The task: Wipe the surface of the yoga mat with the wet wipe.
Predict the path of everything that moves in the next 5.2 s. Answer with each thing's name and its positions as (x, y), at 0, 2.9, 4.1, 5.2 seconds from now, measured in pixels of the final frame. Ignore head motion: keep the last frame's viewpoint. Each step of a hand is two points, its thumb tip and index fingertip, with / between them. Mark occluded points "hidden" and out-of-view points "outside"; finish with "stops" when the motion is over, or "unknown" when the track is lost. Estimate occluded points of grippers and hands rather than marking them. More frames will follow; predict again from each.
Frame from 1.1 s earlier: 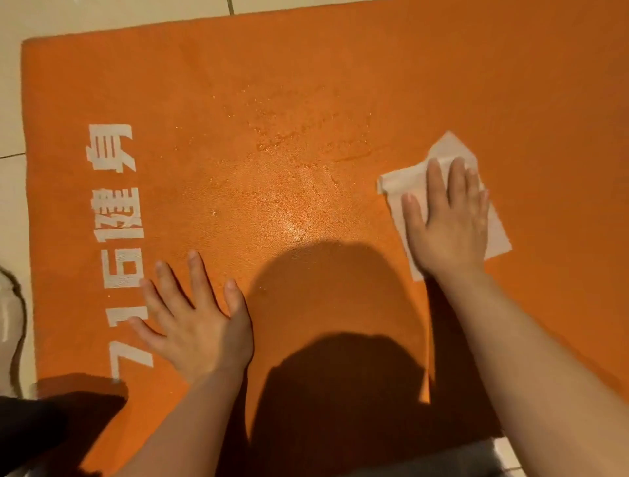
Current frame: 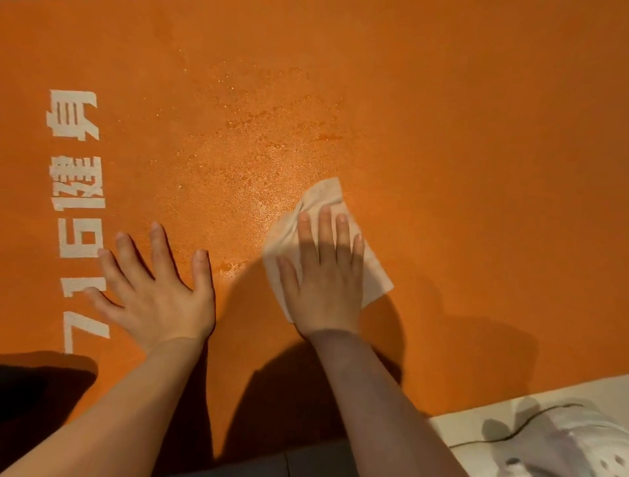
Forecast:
white wet wipe: (326, 251) (249, 44) (401, 116) (367, 281)
left hand: (195, 252)/(149, 228) (190, 243)/(146, 231) (188, 256)/(150, 234) (182, 332)/(162, 301)
right hand: (285, 253)/(307, 218) (201, 45)/(204, 7) (373, 118)/(401, 89) (314, 289)/(341, 251)

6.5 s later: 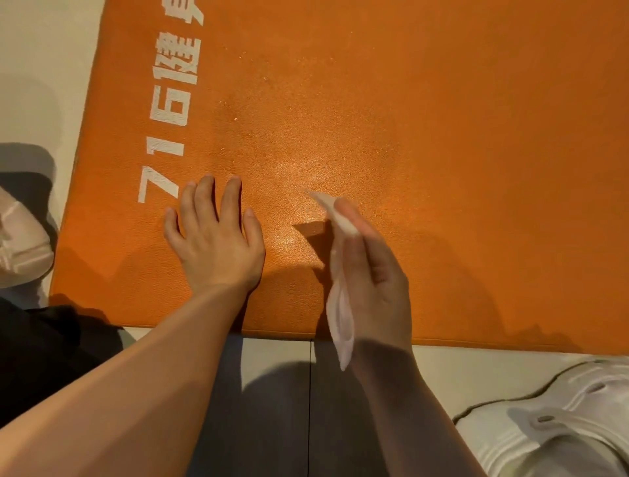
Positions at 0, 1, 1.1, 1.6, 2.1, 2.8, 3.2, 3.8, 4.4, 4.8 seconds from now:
white wet wipe: (340, 273) (384, 257) (385, 258) (390, 269) (381, 261) (449, 228) (351, 231) (483, 259) (467, 186) (416, 147)
right hand: (345, 238)/(330, 203) (368, 258)/(383, 222) (368, 263)/(386, 227) (432, 346)/(447, 320) (359, 254)/(390, 218) (420, 220)/(448, 183) (314, 234)/(334, 187) (441, 253)/(477, 224) (432, 180)/(455, 153) (371, 134)/(400, 105)

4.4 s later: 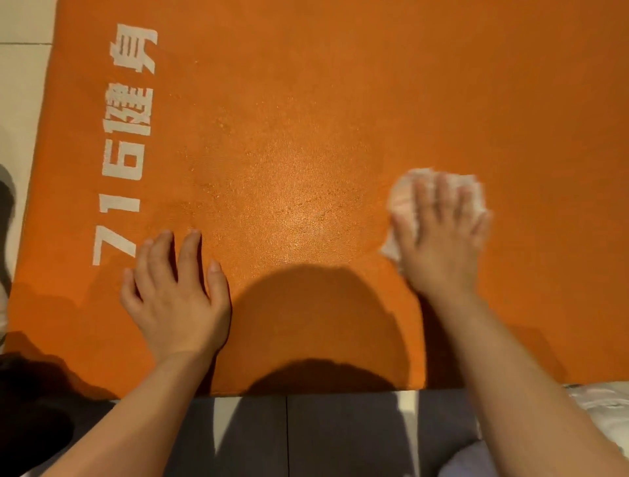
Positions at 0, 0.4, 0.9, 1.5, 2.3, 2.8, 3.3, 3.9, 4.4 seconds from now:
white wet wipe: (435, 216) (382, 181) (468, 192) (342, 127) (313, 23) (483, 22) (390, 65) (335, 142) (501, 189)
left hand: (208, 264)/(186, 233) (206, 262)/(179, 234) (212, 260)/(185, 235) (235, 139)/(208, 112) (235, 139)/(206, 120) (236, 145)/(208, 122) (237, 144)/(209, 122) (237, 143)/(209, 120) (223, 172)/(201, 143)
right hand: (398, 217)/(421, 185) (333, 175)/(362, 140) (438, 189)/(465, 167) (296, 126)/(305, 86) (272, 17)/outside outside (363, 65)/(379, 29) (289, 145)/(308, 107) (464, 167)/(499, 150)

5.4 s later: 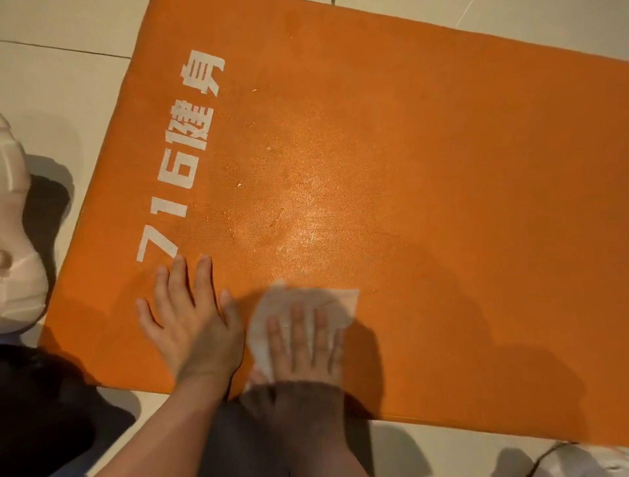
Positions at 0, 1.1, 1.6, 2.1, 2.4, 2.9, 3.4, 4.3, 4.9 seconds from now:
white wet wipe: (301, 336) (418, 141) (348, 79) (529, 70) (368, 87) (545, 165) (399, 191) (503, 373) (227, 401)
left hand: (218, 289)/(193, 260) (276, 133)/(257, 106) (278, 138)/(258, 116) (277, 136)/(256, 116) (276, 136)/(255, 116) (279, 140)/(259, 116) (276, 140)/(259, 117) (231, 324)/(237, 257) (203, 338)/(220, 277)
right hand: (266, 364)/(288, 301) (382, 135)/(408, 109) (312, 76)/(323, 45) (506, 55)/(533, 48) (335, 91)/(349, 66) (518, 151)/(551, 147) (373, 187)/(390, 159) (480, 353)/(516, 345) (269, 376)/(244, 356)

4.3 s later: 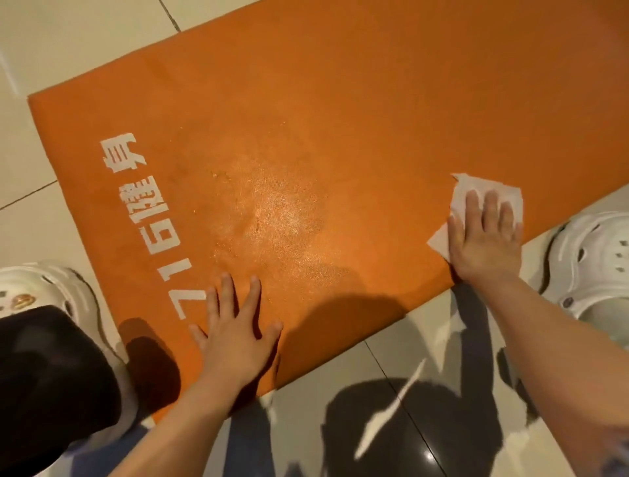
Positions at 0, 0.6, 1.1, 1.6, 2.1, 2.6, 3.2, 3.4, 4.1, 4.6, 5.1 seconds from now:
white wet wipe: (480, 218) (313, 356) outside outside outside (183, 466) (169, 455) (158, 454) outside (122, 455) (169, 348)
left hand: (281, 315)/(251, 270) (270, 327)/(251, 286) (185, 439)/(185, 463) unknown
right hand: (456, 216)/(477, 195) (329, 320)/(304, 322) outside/(294, 464) outside outside (281, 432)/(252, 454) (271, 442)/(250, 434) (218, 472)/(216, 442) outside (167, 461)/(152, 454) (205, 355)/(223, 333)

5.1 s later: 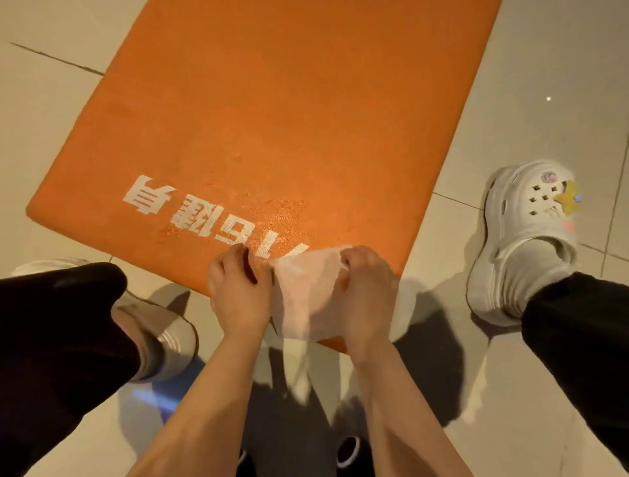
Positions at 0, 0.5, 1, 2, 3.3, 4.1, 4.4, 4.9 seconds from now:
white wet wipe: (314, 293) (377, 217) (344, 293) (303, 268) (310, 179) (246, 223) (272, 146) (307, 181)
left hand: (261, 261)/(238, 244) (266, 283)/(239, 255) (264, 283)/(237, 256) (238, 260)/(241, 237) (145, 255)/(154, 230) (113, 230)/(110, 196) (109, 230)/(110, 206) (110, 231)/(110, 202)
right hand: (346, 273)/(342, 253) (357, 207)/(386, 185) (320, 294)/(337, 260) (270, 277)/(287, 244) (284, 171)/(310, 143) (218, 240)/(234, 203) (234, 146)/(262, 118) (281, 178)/(308, 151)

